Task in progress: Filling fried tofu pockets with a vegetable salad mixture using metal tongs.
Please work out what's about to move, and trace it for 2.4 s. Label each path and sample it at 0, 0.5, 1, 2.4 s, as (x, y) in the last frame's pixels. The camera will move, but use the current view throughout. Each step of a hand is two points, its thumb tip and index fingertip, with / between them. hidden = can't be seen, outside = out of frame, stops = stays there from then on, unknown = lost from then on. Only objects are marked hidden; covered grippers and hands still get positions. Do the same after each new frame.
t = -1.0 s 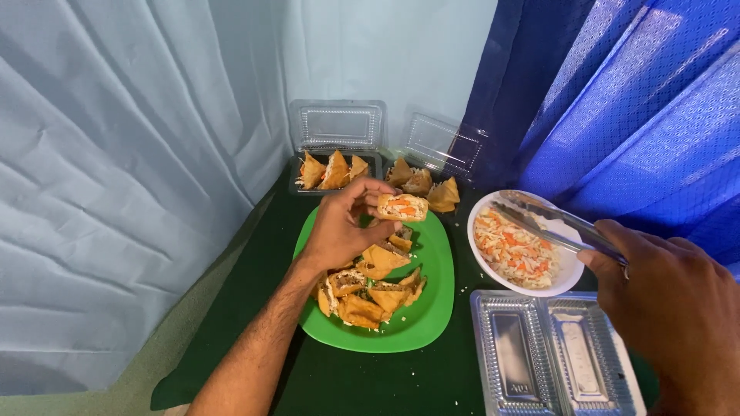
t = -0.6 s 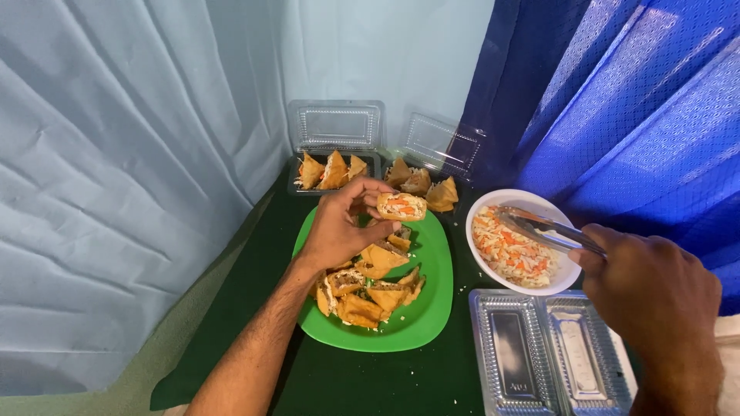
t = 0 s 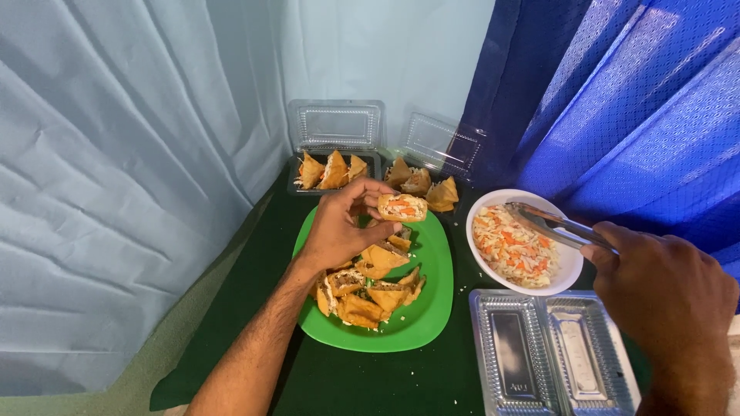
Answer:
metal tongs: (563, 230) (558, 233) (559, 238) (500, 243)
right hand: (599, 246)/(594, 234) (595, 248)/(597, 229) (586, 253)/(587, 246) (535, 269)/(533, 232)

